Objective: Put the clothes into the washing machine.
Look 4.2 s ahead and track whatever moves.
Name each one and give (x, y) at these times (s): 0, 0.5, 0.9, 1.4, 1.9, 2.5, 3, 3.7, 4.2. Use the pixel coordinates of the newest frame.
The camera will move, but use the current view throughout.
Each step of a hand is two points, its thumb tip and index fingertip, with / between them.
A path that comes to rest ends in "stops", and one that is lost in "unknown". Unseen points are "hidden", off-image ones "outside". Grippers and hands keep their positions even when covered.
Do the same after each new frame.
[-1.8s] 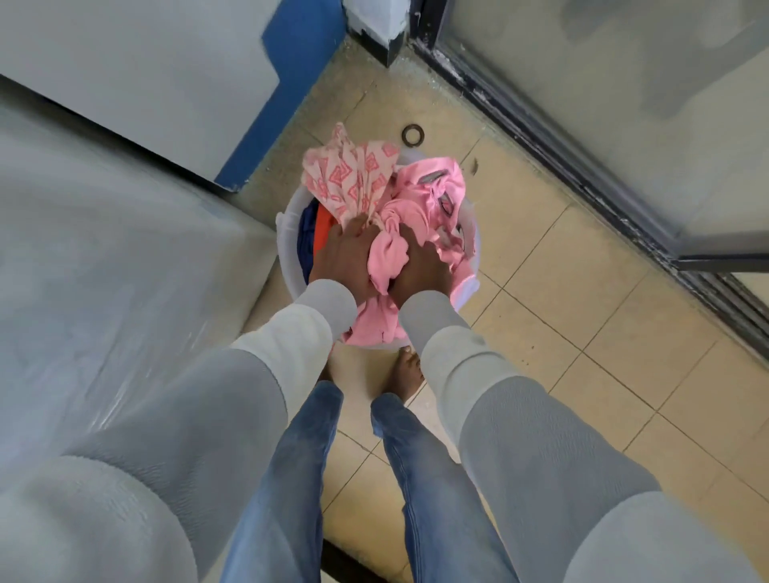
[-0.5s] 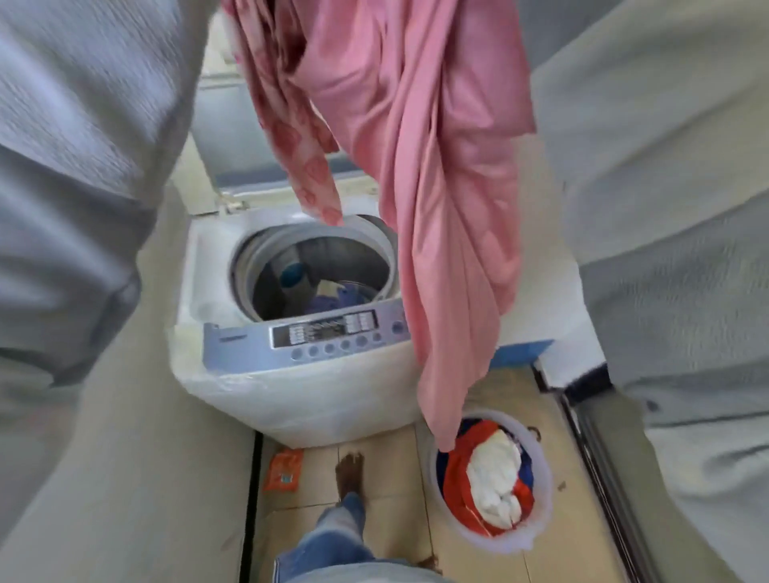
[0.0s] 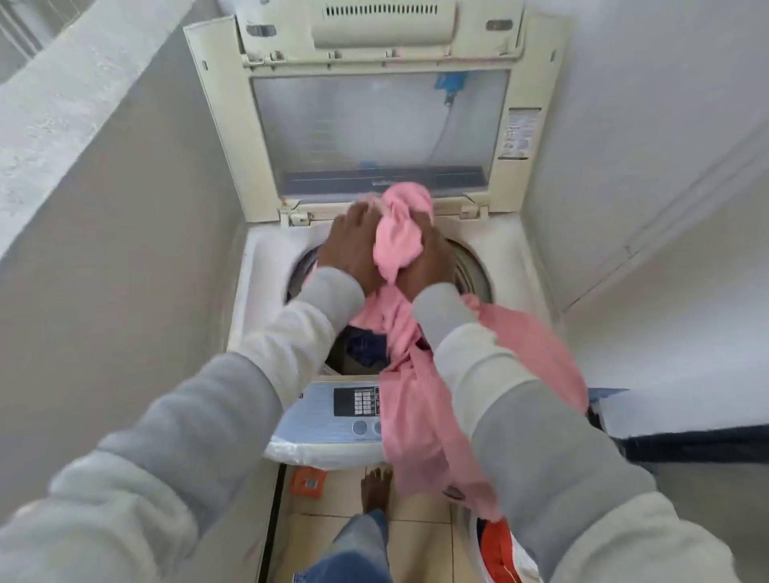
bundle of pink fabrics: hidden (453, 359) (463, 375) (461, 380) (406, 306) (383, 314) (417, 331) stops

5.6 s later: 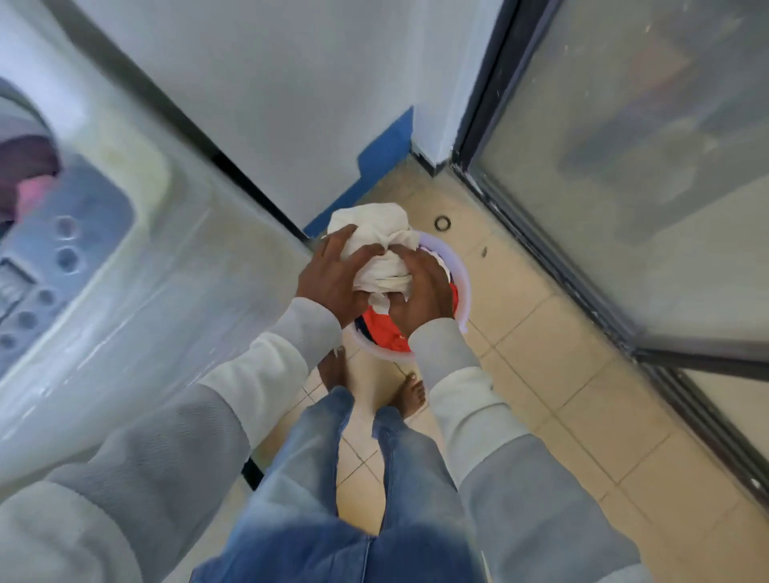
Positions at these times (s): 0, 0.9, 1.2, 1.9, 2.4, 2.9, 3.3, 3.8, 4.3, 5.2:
white cloth: (379, 250) outside outside outside stops
red-orange garment: (387, 329) (387, 329) (387, 329) (387, 329) (387, 329) (387, 329) (387, 329) (406, 301) (408, 299) (337, 223)
left hand: (374, 291)/(378, 253) outside outside outside (316, 202)/(282, 95) (398, 321)/(400, 252) (399, 328)/(412, 279) (397, 314)/(405, 304) (390, 317)/(397, 307) (331, 296)/(313, 206)
right hand: (396, 280)/(394, 253) outside outside outside (291, 193)/(322, 79) (404, 296)/(441, 249) (401, 319)/(431, 286) (405, 321)/(414, 303) (385, 334)/(410, 299) (348, 206)/(327, 234)

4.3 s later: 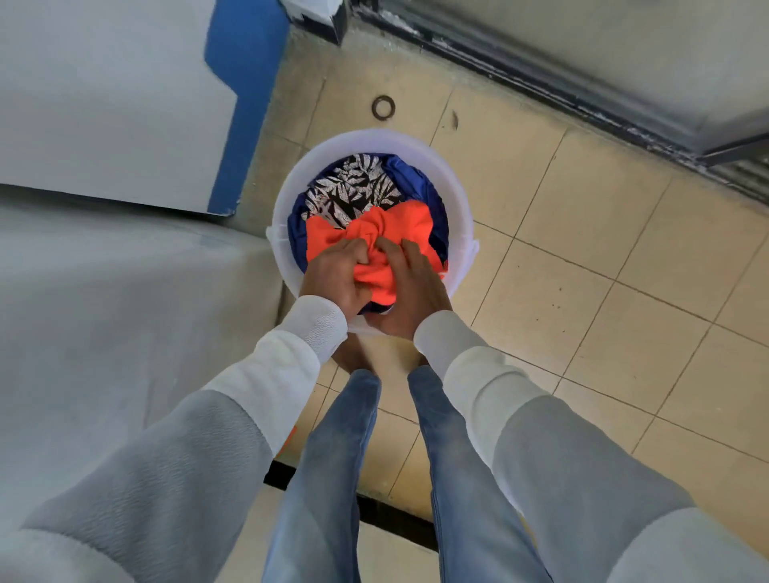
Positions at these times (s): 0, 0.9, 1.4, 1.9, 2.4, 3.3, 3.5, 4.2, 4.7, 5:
red-orange garment: (376, 246) hidden hidden hidden outside stops

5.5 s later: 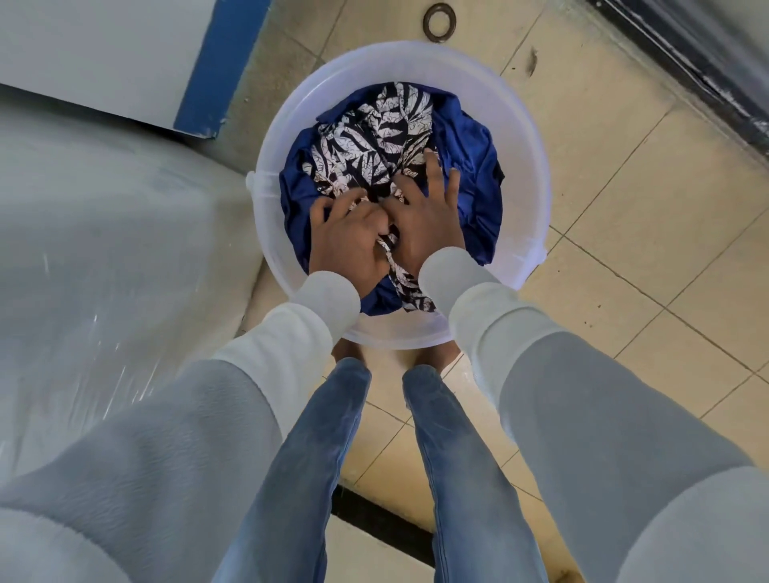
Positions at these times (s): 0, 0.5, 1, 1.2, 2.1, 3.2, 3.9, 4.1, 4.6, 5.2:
black and white patterned cloth: (375, 162) (383, 198) (383, 183) (387, 189) (352, 243) hidden outside stops
left hand: (376, 253)/(381, 233) (371, 287)/(364, 273) (384, 230)/(356, 162) (381, 229)/(339, 141) (300, 339)/(247, 189) unknown
right hand: (386, 234)/(384, 195) (402, 325)/(392, 312) (386, 253)/(382, 125) (382, 256)/(381, 165) (378, 345)/(347, 195) unknown

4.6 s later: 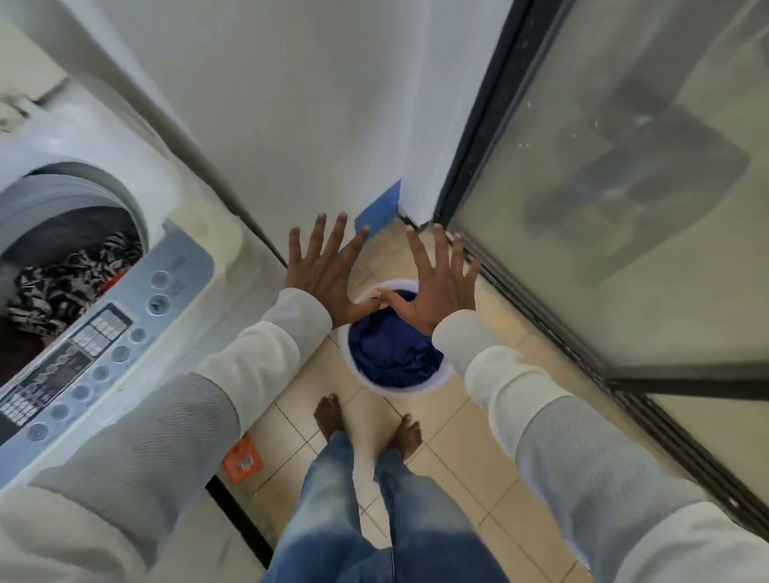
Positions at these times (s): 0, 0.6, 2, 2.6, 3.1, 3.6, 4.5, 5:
blue satin garment: (394, 345) (394, 345) (394, 337) (395, 338) (395, 338) (398, 337) (390, 334) (309, 239)
left hand: (387, 294)/(362, 222) (396, 347)/(390, 301) (392, 354)/(393, 326) (390, 358)/(388, 327) (392, 349)/(391, 335) (395, 341)/(393, 326) (380, 339)/(374, 316) (283, 229)/(268, 193)
right hand: (376, 289)/(413, 227) (404, 358)/(424, 317) (401, 338)/(404, 315) (403, 345)/(405, 317) (407, 349)/(409, 331) (410, 345)/(414, 323) (400, 338)/(407, 310) (323, 233)/(325, 176)

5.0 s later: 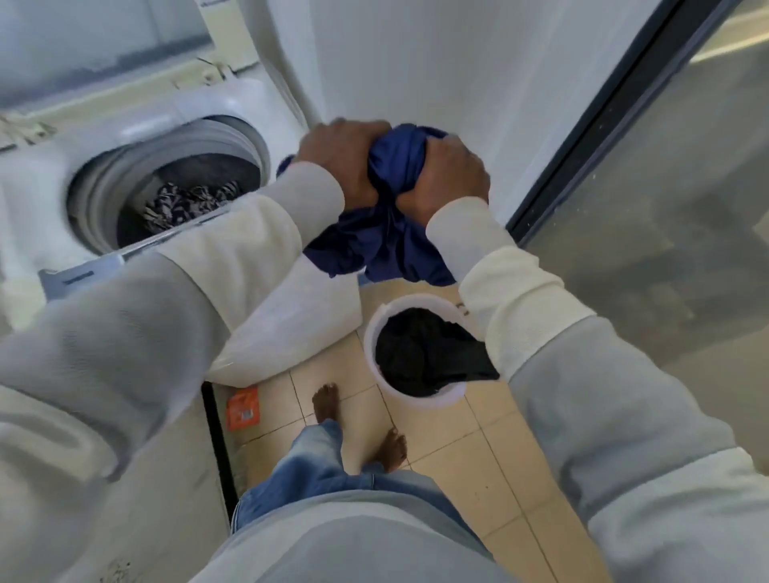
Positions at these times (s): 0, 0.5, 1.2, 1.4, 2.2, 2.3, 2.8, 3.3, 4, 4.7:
blue satin garment: (387, 204) (144, 58) (198, 200) (202, 212) (179, 208) (179, 208) (179, 208) hidden hidden hidden
left hand: (378, 179)/(377, 153) outside (167, 178)/(153, 165) (188, 189)/(160, 159) (290, 180)/(253, 114) (324, 193)/(292, 127) (421, 291)/(416, 229) (414, 340)/(425, 296) (409, 365)/(432, 325) (409, 355)/(418, 335)
right hand: (404, 187)/(418, 154) outside (162, 159)/(169, 141) (172, 173)/(173, 145) (273, 181)/(303, 110) (311, 194)/(346, 126) (435, 290)/(482, 249) (441, 350)/(481, 320) (415, 369)/(440, 336) (411, 362)/(428, 340)

